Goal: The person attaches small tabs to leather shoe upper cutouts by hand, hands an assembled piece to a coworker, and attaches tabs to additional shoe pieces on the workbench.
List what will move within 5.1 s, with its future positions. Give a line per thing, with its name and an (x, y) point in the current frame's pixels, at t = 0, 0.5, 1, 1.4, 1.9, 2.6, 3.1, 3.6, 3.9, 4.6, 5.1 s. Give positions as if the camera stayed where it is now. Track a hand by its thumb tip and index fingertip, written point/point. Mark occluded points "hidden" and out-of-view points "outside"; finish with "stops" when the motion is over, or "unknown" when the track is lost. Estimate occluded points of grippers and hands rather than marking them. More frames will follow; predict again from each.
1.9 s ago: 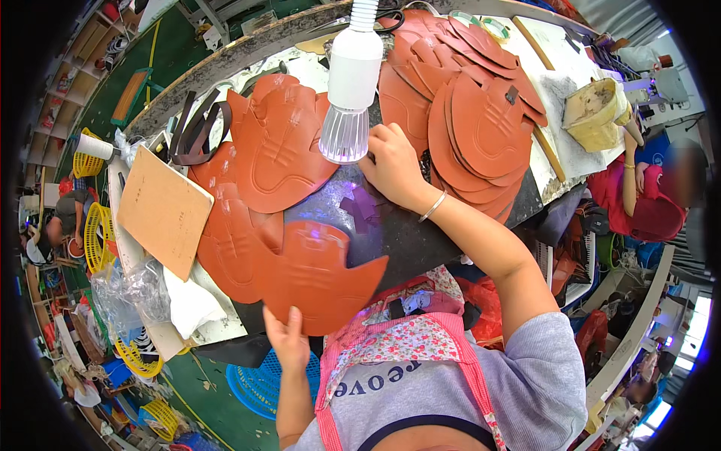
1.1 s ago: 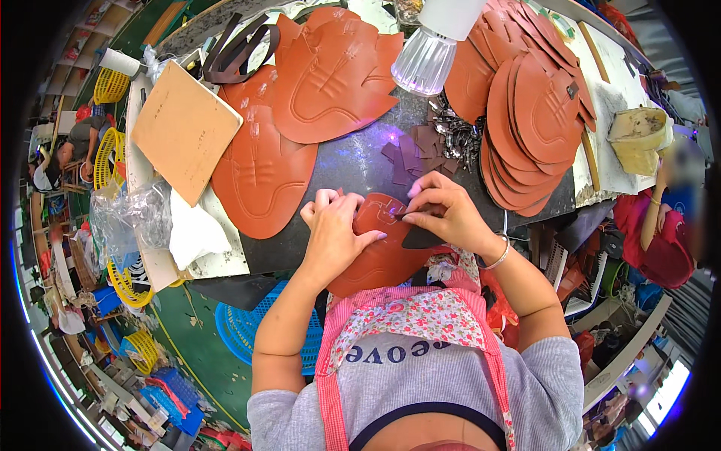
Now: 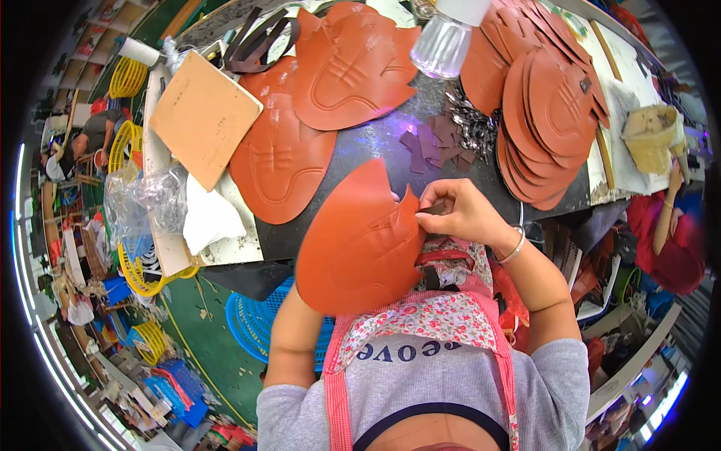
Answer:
reddish-brown leather shoe upper: (360, 246) (365, 254) (392, 240) (404, 239) (405, 230) (409, 228) (411, 233) (412, 238) (407, 221) (384, 186) (384, 186)
small dark brown tab: (424, 211) (421, 226) (409, 203) (412, 197) (411, 188) (413, 186) (414, 190) (412, 195) (399, 173) (384, 150) (384, 150)
small metal buckle: hidden hidden hidden hidden hidden hidden hidden hidden hidden (412, 213) (424, 249)
left hand: (374, 218)/(395, 204) (368, 233)/(376, 217) (399, 230)/(392, 195) (409, 221)/(406, 204) (407, 212)/(408, 203) (408, 214)/(408, 210) (409, 217)/(410, 210) (408, 224)/(404, 212) (389, 192)/(375, 182) (415, 223)/(396, 187) (419, 260)/(421, 236)
right hand: (418, 219)/(424, 215) (419, 232)/(419, 230) (417, 214)/(422, 210) (420, 198)/(424, 198) (418, 185)/(423, 188) (417, 178)/(424, 182) (418, 179)/(423, 186) (414, 186)/(420, 187) (451, 135)/(456, 127) (423, 218)/(416, 218) (428, 243)/(425, 248)

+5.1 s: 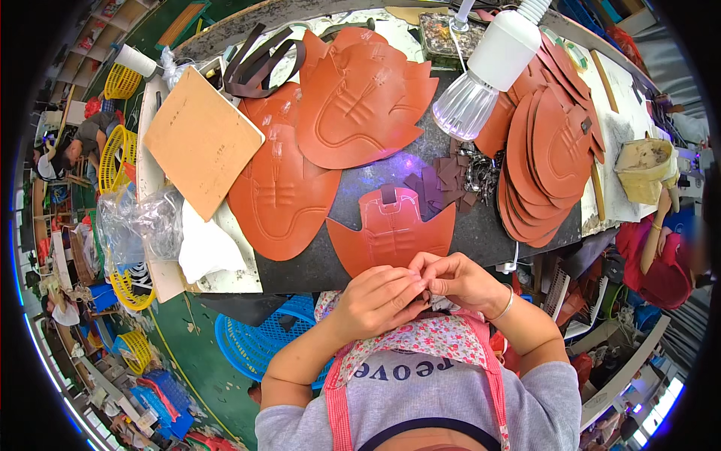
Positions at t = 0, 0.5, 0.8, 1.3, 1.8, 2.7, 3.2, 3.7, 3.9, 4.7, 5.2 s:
reddish-brown leather shoe upper: (392, 241) (392, 241) (395, 255) (400, 258) (402, 265) (404, 278) (406, 280) (406, 283) (405, 285) (553, 152) (563, 148)
reddish-brown leather shoe upper: (360, 106) (360, 106) (360, 106) (360, 106) (360, 106) (360, 106) (360, 106) (360, 106) (360, 106) (361, 99) (377, 208)
small dark brown tab: (389, 195) (389, 195) (389, 196) (395, 203) (398, 219) (402, 225) (408, 233) (409, 240) (407, 245) (599, 129) (587, 122)
small metal buckle: (425, 292) (418, 295) (409, 264) (396, 220) (400, 232) (402, 238) (406, 242) (407, 251) (405, 256) (588, 133) (583, 128)
left hand: (419, 301)/(423, 282) (403, 300)/(410, 286) (382, 229)/(352, 190) (380, 217)/(374, 215) (400, 240)/(381, 227) (400, 245)/(389, 228) (402, 249)/(389, 233) (404, 254)/(395, 234) (404, 263)/(396, 238) (346, 160)/(346, 130) (361, 265)/(374, 249)
right hand: (429, 286)/(425, 291) (424, 286)/(422, 285) (409, 225)/(403, 223) (409, 217)/(403, 214) (414, 224)/(417, 213) (413, 245)/(419, 222) (414, 246)/(423, 232) (413, 257)/(423, 238) (412, 259)/(423, 235) (592, 137)/(598, 130) (456, 180)/(454, 167)

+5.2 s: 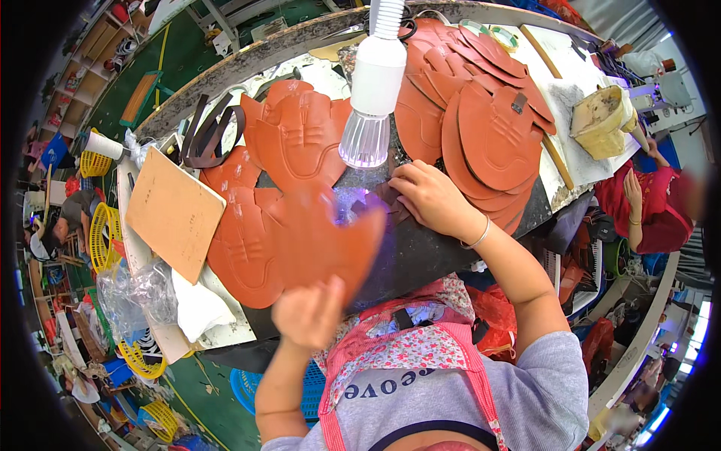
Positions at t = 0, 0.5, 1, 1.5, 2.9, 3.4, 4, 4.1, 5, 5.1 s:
reddish-brown leather shoe upper: (321, 246) (380, 293) (380, 299) (377, 298) (358, 321) (345, 311) (315, 246) (314, 245) (315, 239) (319, 236)
small dark brown tab: hidden hidden (390, 238) (380, 261) hidden (372, 264) (353, 200) (353, 199) (363, 196) (366, 194)
left hand: (329, 298)/(334, 281) (369, 274)/(341, 253) (368, 283)/(357, 265) (367, 283)/(358, 268) (339, 273)/(365, 275) (354, 265)/(369, 267) (342, 258)/(358, 257) (342, 261)/(356, 260) (359, 276)/(371, 273) (370, 271)/(381, 268)
right hand: (401, 199)/(395, 187) (399, 190)/(396, 184) (402, 243)/(399, 227) (391, 257)/(389, 257) (386, 280)/(392, 271) (373, 271)/(372, 265) (360, 198)/(367, 202) (359, 200)/(367, 206) (375, 254)/(363, 218) (380, 257)/(362, 230)

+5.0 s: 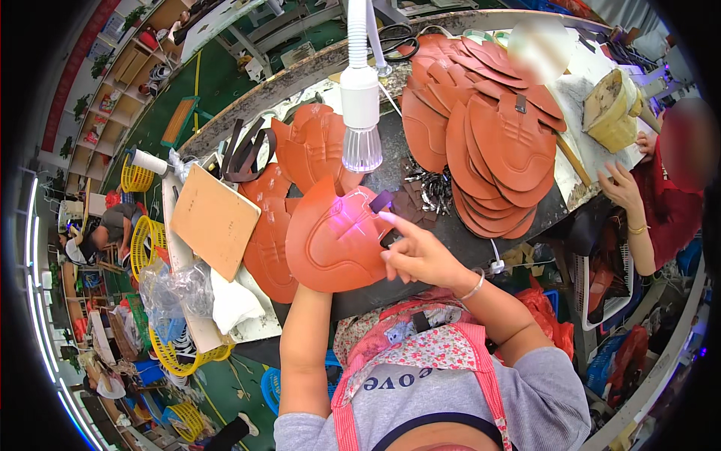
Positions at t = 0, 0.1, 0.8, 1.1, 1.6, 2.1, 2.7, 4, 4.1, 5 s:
reddish-brown leather shoe upper: (335, 239) (338, 236) (359, 259) (382, 291) (384, 314) (381, 310) (395, 315) (389, 304) stops
small dark brown tab: (380, 202) (382, 200) (365, 211) (380, 246) (393, 261) (407, 276) (398, 271) (385, 261) stops
left hand: (375, 274)/(388, 273) (385, 269)/(397, 268) (546, 210)/(552, 215) (546, 194)/(552, 198) (410, 267)/(420, 264) (332, 269)/(338, 255) (394, 289)/(390, 285) (386, 282)/(387, 278) stops
right hand: (388, 252)/(379, 222) (390, 254)/(376, 231) (380, 218)/(382, 219) (384, 254)/(389, 258) (411, 286)/(413, 282) (409, 280)/(411, 278) (402, 271)/(409, 271) (385, 252)/(394, 256) stops

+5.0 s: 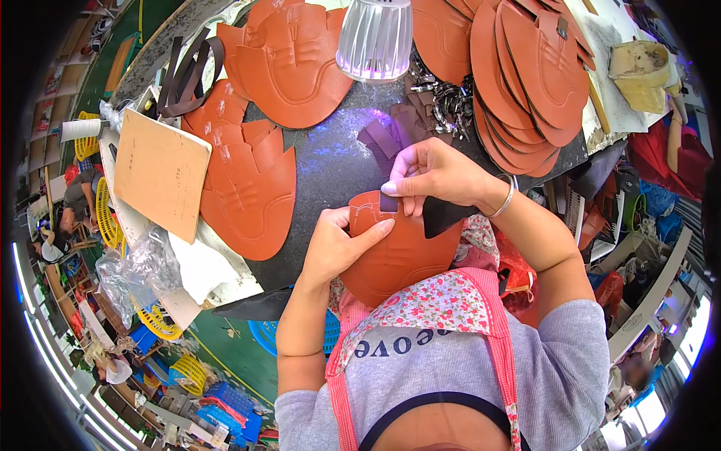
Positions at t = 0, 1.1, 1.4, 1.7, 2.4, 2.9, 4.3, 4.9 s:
reddish-brown leather shoe upper: (394, 254) (398, 255) (399, 255) (396, 257) (399, 213) (391, 218) (395, 223) (399, 226)
small dark brown tab: (389, 202) (390, 204) (389, 205) (385, 208) (372, 161) (367, 163) (373, 165) (385, 175)
small metal buckle: hidden hidden hidden hidden hidden (410, 206) (377, 184) (387, 190)
left hand: (389, 225)/(388, 222) (391, 229)/(389, 222) (392, 229)/(390, 223) (387, 222)/(382, 211) (371, 163)/(358, 162) (410, 224)/(393, 185) (360, 183)/(346, 186) (370, 192)/(361, 189)
right hand: (387, 189)/(396, 193) (388, 192)/(396, 192) (387, 190)/(395, 190) (382, 195)/(386, 182) (434, 115)/(444, 110) (418, 204)/(410, 202) (389, 186)/(381, 180) (396, 189)/(396, 183)

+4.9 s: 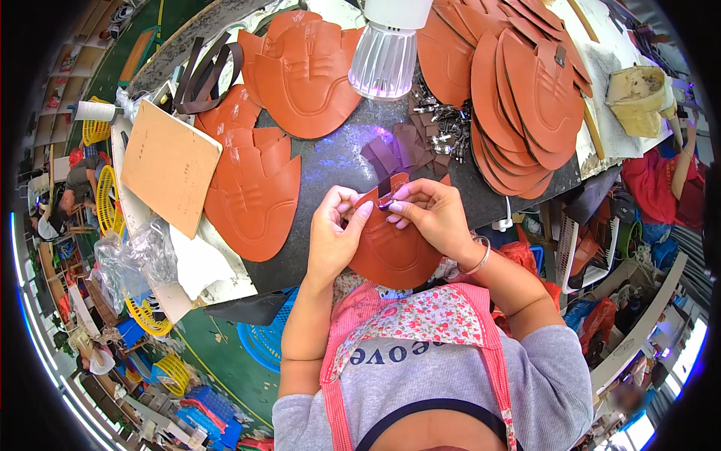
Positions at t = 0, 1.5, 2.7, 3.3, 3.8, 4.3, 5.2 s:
reddish-brown leather shoe upper: (394, 239) (399, 256) (416, 259) (415, 262) (482, 244) (675, 196) (663, 163)
small dark brown tab: (384, 188) (393, 200) (415, 205) (419, 213) (504, 193) (696, 193) (680, 160)
small metal buckle: (385, 204) (395, 213) (409, 215) (417, 223) (490, 201) (692, 192) (676, 161)
left hand: (368, 204)/(361, 201) (390, 219)/(376, 203) (401, 219)/(388, 202) (415, 231)/(406, 202) (492, 212)/(488, 177) (491, 213)/(496, 195) (477, 202)/(478, 199)
right hand: (394, 203)/(394, 198) (404, 216)/(409, 197) (415, 215)/(425, 195) (424, 227)/(434, 198) (501, 253)/(504, 211) (677, 207)/(679, 212) (666, 180)/(666, 185)

